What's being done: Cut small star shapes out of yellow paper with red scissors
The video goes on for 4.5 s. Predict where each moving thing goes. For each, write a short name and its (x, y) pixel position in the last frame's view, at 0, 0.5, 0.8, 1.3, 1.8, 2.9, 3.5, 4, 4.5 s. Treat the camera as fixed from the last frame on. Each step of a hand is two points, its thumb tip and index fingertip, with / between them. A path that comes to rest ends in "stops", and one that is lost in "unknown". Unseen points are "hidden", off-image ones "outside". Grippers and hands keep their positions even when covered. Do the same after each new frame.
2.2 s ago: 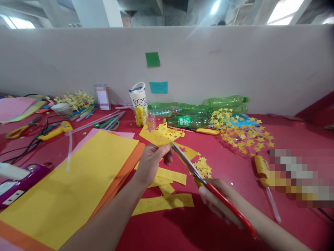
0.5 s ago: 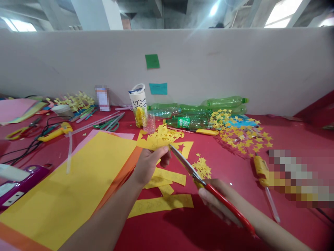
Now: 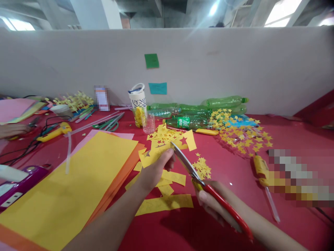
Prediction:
yellow paper strip with star cutouts: (166, 149) (166, 147) (165, 147) (161, 137) (166, 133) (168, 134) (169, 135) (164, 137) (164, 139)
left hand: (171, 149)/(173, 164) (169, 149)/(172, 165) (169, 149)/(172, 164) (164, 144)/(168, 153) (165, 143)/(166, 151) (166, 144)/(167, 153) (166, 145)/(166, 154) (168, 147)/(170, 155) (170, 148)/(172, 157)

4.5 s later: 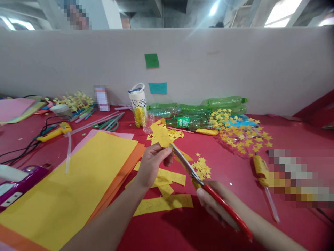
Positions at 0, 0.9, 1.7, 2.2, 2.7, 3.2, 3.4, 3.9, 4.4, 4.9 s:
yellow paper strip with star cutouts: (164, 139) (169, 135) (175, 136) (178, 139) (179, 141) (180, 145) (180, 146) (180, 147) stops
left hand: (170, 148)/(172, 157) (167, 146)/(168, 154) (165, 143)/(168, 148) (167, 145)/(168, 150) stops
right hand: (193, 187)/(206, 204) (191, 190)/(209, 203) (194, 190)/(212, 204) (193, 190)/(209, 202) (191, 191)/(209, 202) (192, 187)/(209, 201) (195, 186)/(209, 202) (193, 185)/(210, 202) (193, 186)/(211, 205) (193, 187)/(213, 205)

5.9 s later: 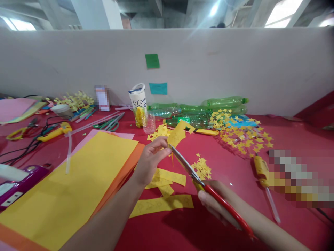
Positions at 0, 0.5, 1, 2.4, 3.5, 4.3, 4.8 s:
red-handled scissors: (206, 188) (206, 188) (206, 188) outside (223, 232) (214, 160) (215, 151)
yellow paper strip with star cutouts: (176, 137) (175, 138) (174, 140) (180, 207) (175, 177) (186, 175) (176, 159)
left hand: (171, 149)/(168, 154) (169, 150)/(167, 155) (170, 151)/(166, 156) (190, 209)/(181, 216) (174, 179)/(172, 186) (189, 168)/(190, 174) (177, 154)/(177, 160)
right hand: (196, 192)/(209, 204) (192, 192)/(210, 207) (194, 188)/(209, 207) outside (207, 234)/outside (195, 168)/(205, 182) (201, 158)/(205, 168)

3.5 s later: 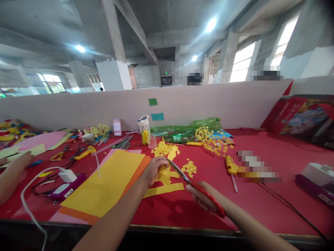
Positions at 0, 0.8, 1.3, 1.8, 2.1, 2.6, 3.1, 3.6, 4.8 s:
red-handled scissors: (193, 185) (189, 153) (194, 152) (193, 158) (188, 158) (191, 158) (186, 168) (185, 169) (187, 171)
yellow paper strip with star cutouts: (168, 161) (175, 163) (170, 158) (172, 161) (178, 169) (178, 166) (160, 148) (161, 148) (163, 150)
left hand: (168, 162)/(167, 166) (176, 158)/(177, 162) (171, 155)/(171, 159) (173, 159)/(172, 162) (179, 169)/(177, 170) (180, 163)/(178, 166) (163, 150)/(161, 154) (163, 149)/(161, 154) (165, 151)/(163, 156)
right hand: (185, 185)/(197, 201) (179, 158)/(186, 167) (186, 157)/(189, 163) (186, 160)/(188, 165) (181, 162)/(186, 173) (182, 163)/(188, 173) (179, 173)/(190, 175) (177, 173)/(189, 177) (180, 176)/(178, 175)

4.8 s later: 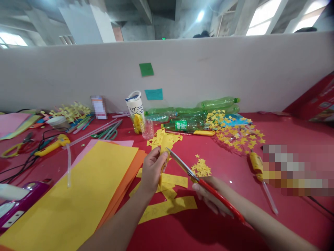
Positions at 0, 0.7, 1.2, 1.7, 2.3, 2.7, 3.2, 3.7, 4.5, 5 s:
yellow paper strip with star cutouts: (164, 151) (164, 150) (164, 150) (165, 154) (169, 157) (169, 157) (169, 157) (169, 157) (162, 150) (162, 152)
left hand: (167, 152)/(165, 160) (168, 153)/(165, 161) (168, 153)/(165, 162) (167, 151)/(163, 159) (167, 153)/(167, 158) (167, 152)/(167, 158) (168, 153)/(171, 152) (168, 154)/(170, 153) (164, 148)/(163, 156) (165, 148)/(163, 156)
right hand: (192, 191)/(187, 186) (192, 186)/(188, 182) (192, 188)/(188, 185) (189, 186)/(201, 198) (189, 185)/(201, 197) (189, 187)/(199, 200) (188, 185)/(199, 199) (187, 187)/(201, 199) stops

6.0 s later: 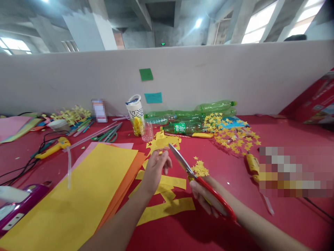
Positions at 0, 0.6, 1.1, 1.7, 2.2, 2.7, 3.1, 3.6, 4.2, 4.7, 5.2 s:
red-handled scissors: (198, 179) (197, 184) stops
yellow paper strip with star cutouts: (161, 145) (156, 147) (156, 148) (157, 153) stops
left hand: (167, 152)/(170, 151) (160, 149)/(163, 160) (159, 150)/(163, 158) (161, 154)/(165, 160) (161, 154)/(165, 160) (161, 154)/(165, 161) (161, 154)/(164, 161) (161, 153)/(165, 161) (161, 154)/(165, 162) (161, 153)/(165, 161) (162, 153)/(165, 164)
right hand: (187, 181)/(196, 197) (185, 190)/(197, 200) (184, 189)/(200, 200) (186, 190)/(198, 204) (188, 188)/(197, 203) stops

